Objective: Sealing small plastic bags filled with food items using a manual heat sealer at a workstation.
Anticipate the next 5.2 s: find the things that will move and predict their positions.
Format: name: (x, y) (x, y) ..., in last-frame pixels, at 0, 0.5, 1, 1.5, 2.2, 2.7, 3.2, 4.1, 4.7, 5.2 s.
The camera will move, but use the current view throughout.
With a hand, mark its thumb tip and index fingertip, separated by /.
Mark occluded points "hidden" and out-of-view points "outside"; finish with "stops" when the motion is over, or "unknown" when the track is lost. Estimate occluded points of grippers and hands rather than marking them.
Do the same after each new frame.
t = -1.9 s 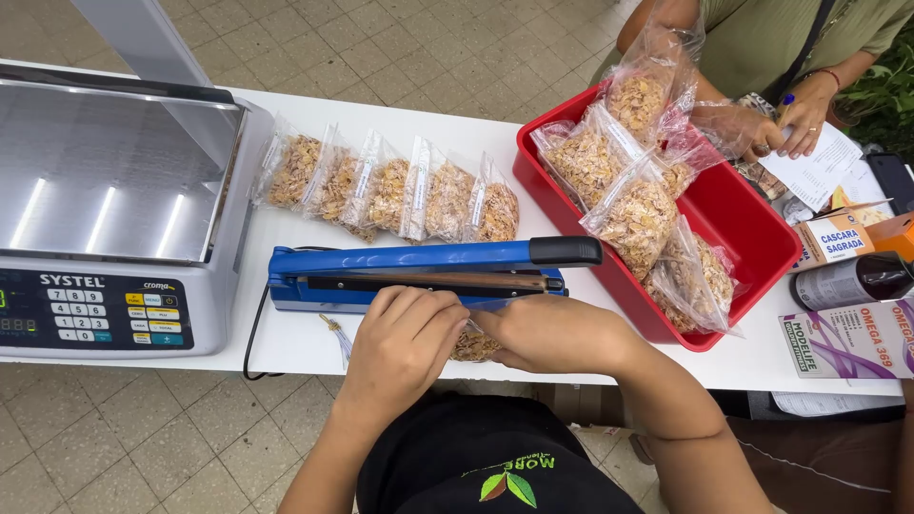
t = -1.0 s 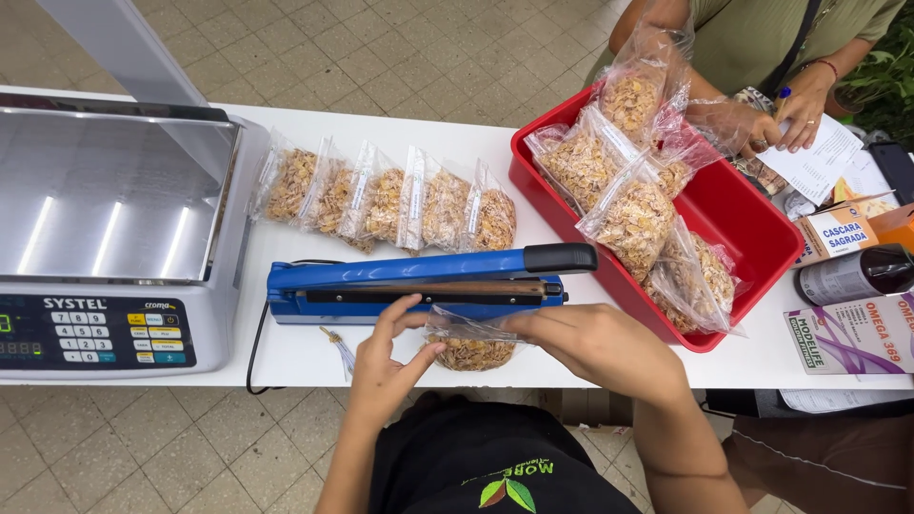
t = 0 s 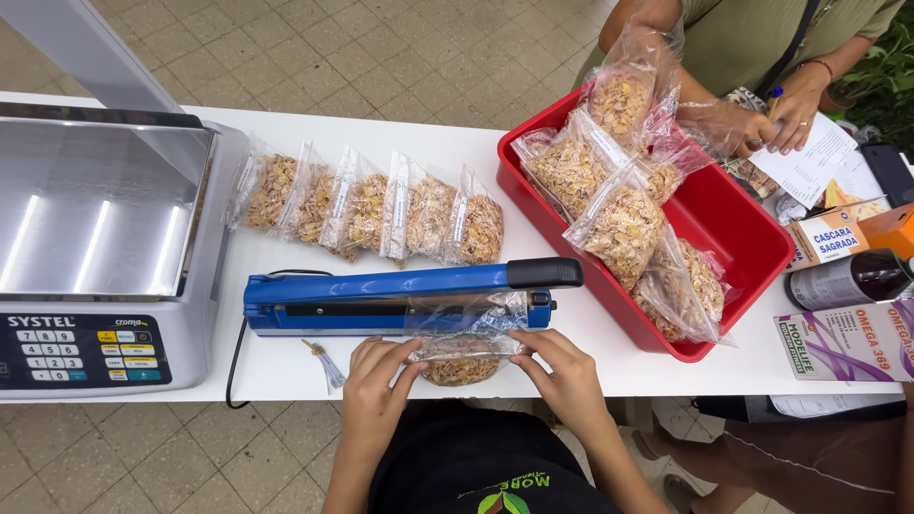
small labeled clear bag of granola: (461, 353) (460, 353) (456, 359) (459, 363) (478, 363) (479, 365) (480, 364) (463, 364) (466, 364) (479, 362)
left hand: (424, 363)/(419, 342) (418, 358)/(420, 357) (408, 347)/(402, 335) (411, 349)/(405, 332) (477, 342)/(479, 341) (475, 343)/(481, 340) (476, 342)/(480, 339) (445, 348)/(443, 348) (446, 361)/(440, 337) (474, 340)/(469, 339)
right hand: (512, 361)/(510, 332) (512, 345)/(507, 342) (506, 348)/(502, 339) (511, 339)/(500, 344) (519, 345)/(510, 341) (484, 341)/(482, 329) (513, 341)/(511, 340) (498, 340)/(492, 340) (496, 342)/(494, 341) (519, 337)/(515, 337)

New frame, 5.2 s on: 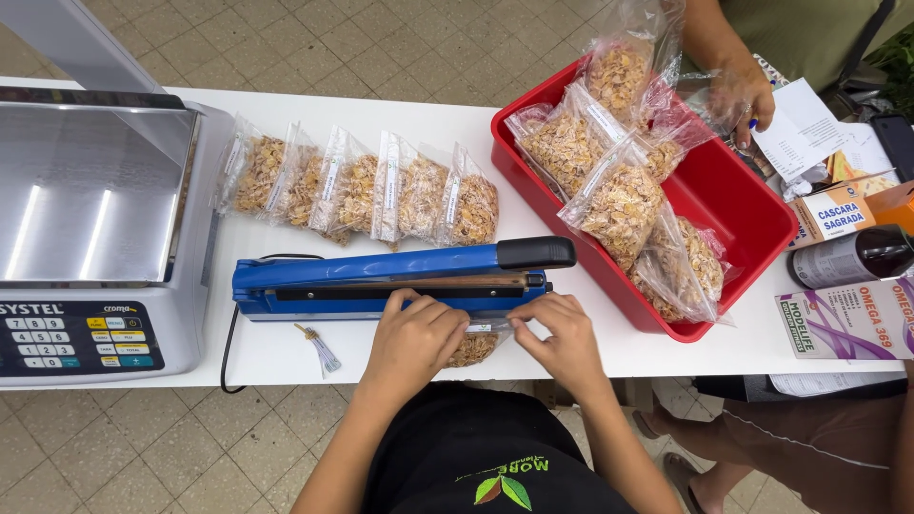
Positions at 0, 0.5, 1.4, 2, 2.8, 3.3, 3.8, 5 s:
small labeled clear bag of granola: (471, 344) (473, 346) (451, 344) (468, 344) (491, 379) (465, 369) (467, 351) (470, 352)
left hand: (466, 323)/(461, 321) (471, 324)/(468, 325) (420, 338)/(418, 314) (452, 326)/(450, 325) (476, 359)/(475, 355) (445, 348)/(444, 325) (419, 332)/(428, 324) (462, 330)/(463, 310)
right hand: (512, 319)/(508, 319) (479, 319)/(477, 317) (483, 321)/(484, 326) (520, 319)/(517, 323) (516, 418)/(487, 337) (485, 397)/(470, 344) (484, 376)/(475, 334) (479, 312)/(475, 311)

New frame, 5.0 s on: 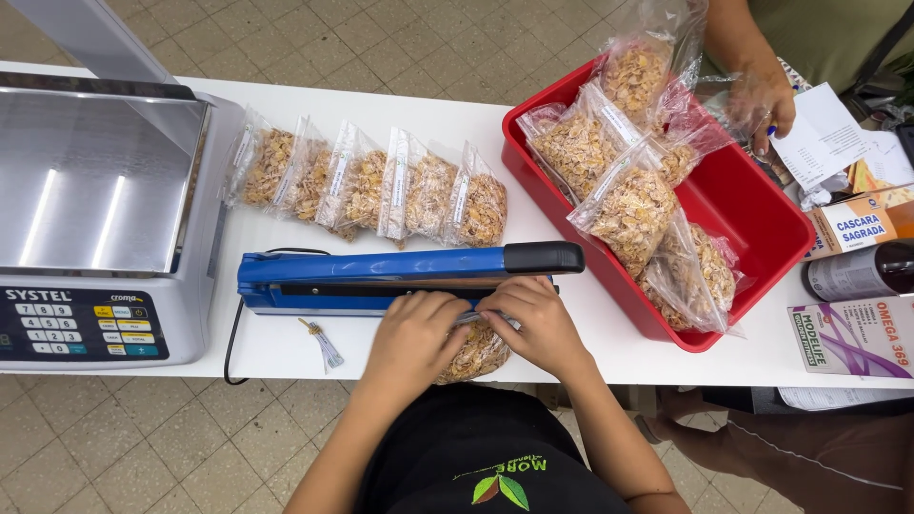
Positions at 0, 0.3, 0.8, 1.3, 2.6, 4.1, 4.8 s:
small labeled clear bag of granola: (473, 351) (471, 351) (464, 344) (469, 346) (491, 348) (466, 351) (462, 350)
left hand: (465, 329)/(467, 309) (459, 323)/(456, 321) (377, 329)/(377, 332) (446, 319)/(441, 321) (469, 357)/(466, 356) (398, 306)/(399, 296) (497, 288)/(556, 274)
right hand: (483, 311)/(480, 310) (482, 312)/(482, 313) (490, 312)/(492, 314) (488, 308)/(487, 310) (538, 372)/(535, 317) (489, 378)/(477, 338) (485, 357)/(481, 343)

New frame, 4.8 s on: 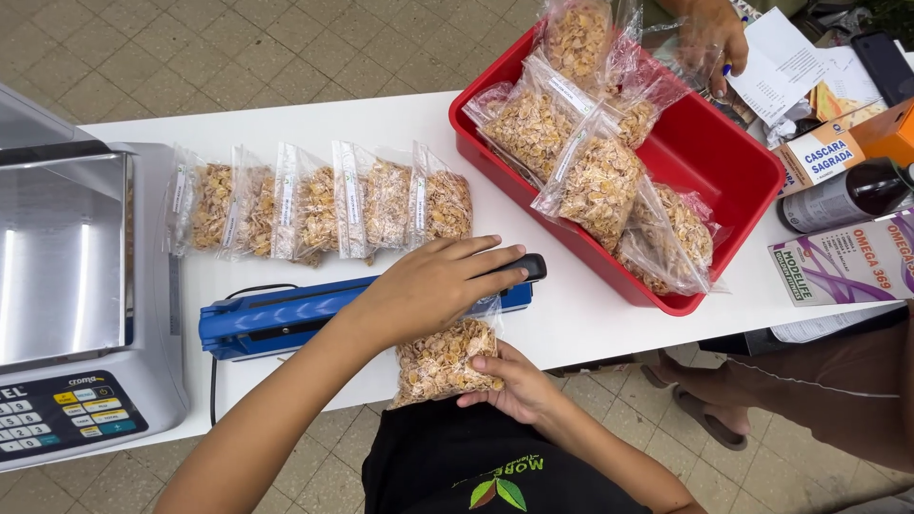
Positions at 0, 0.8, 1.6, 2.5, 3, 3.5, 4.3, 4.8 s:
left hand: (466, 295)/(523, 271) (505, 283)/(530, 261) (510, 284)/(527, 253) (510, 282)/(527, 252) (511, 283)/(527, 252) (513, 299)/(530, 251) (468, 295)/(496, 242) (408, 319)/(421, 295)

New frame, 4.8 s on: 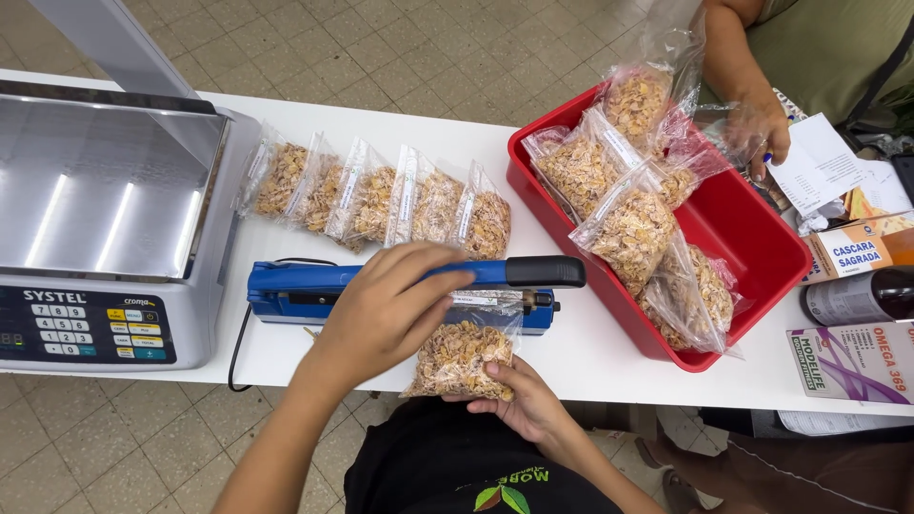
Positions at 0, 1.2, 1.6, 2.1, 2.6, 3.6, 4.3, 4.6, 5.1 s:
small labeled clear bag of granola: (463, 351) (464, 400) (464, 411) (472, 398) (446, 415) (488, 190) (520, 233) stops
open clear bag of granola: (680, 177) (680, 177) (680, 177) (680, 177) (680, 177) (680, 177) (680, 177) (680, 177) (778, 115)
left hand: (452, 297)/(469, 277) (434, 370)/(438, 340) (443, 379)/(441, 376) (441, 392)/(445, 382) (411, 405)/(432, 391) (469, 155)/(443, 167) (490, 209)/(500, 202) (371, 290)/(395, 263) unknown
right hand: (486, 364)/(483, 354) (488, 441)/(466, 383) (483, 448)/(460, 394) (474, 435)/(462, 369) (456, 442)/(437, 381) (513, 382)/(503, 369) (672, 300)/(670, 285) (708, 160)/(711, 147) (863, 104)/(872, 96)

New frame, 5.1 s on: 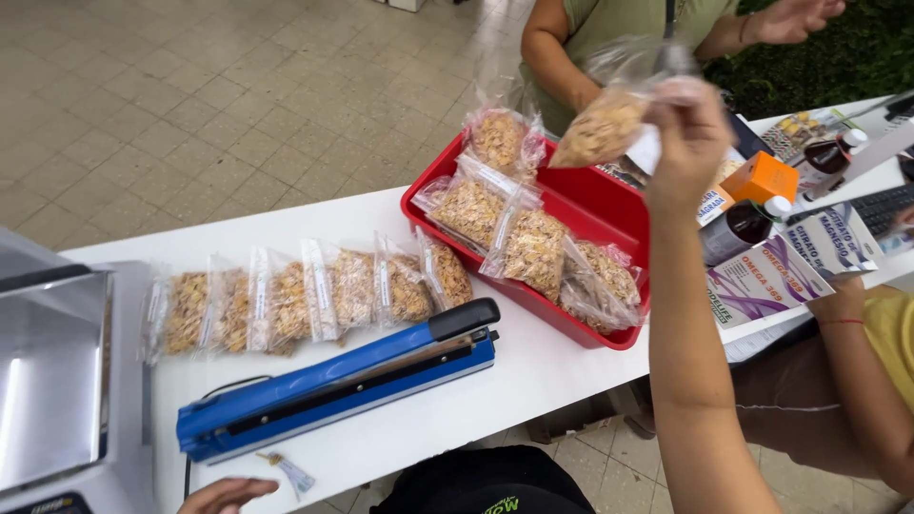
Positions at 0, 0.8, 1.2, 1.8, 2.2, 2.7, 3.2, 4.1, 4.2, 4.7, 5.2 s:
small labeled clear bag of granola: (446, 273) (446, 273) (446, 273) (446, 273) (446, 273) (446, 273) (436, 289) (592, 194) (596, 187) (573, 200) (564, 200)
open clear bag of granola: (606, 123) (454, 424) (425, 431) (430, 437) (433, 437) (432, 436) (433, 436) (422, 438) stops
small labeled clear bag of granola: (404, 287) (404, 287) (404, 287) (404, 287) (404, 287) (404, 287) (402, 293) (572, 158) (578, 155) (568, 181) (556, 218)
right hand: (653, 104)/(656, 97) (450, 397)/(450, 396) (465, 420)/(461, 401) (467, 264)/(435, 269) (417, 275)/(429, 272) (419, 286)/(425, 282) (415, 269)/(409, 277) (613, 157)/(613, 153) (620, 153)/(620, 151) (588, 199)/(583, 203) (532, 305)/(532, 292)

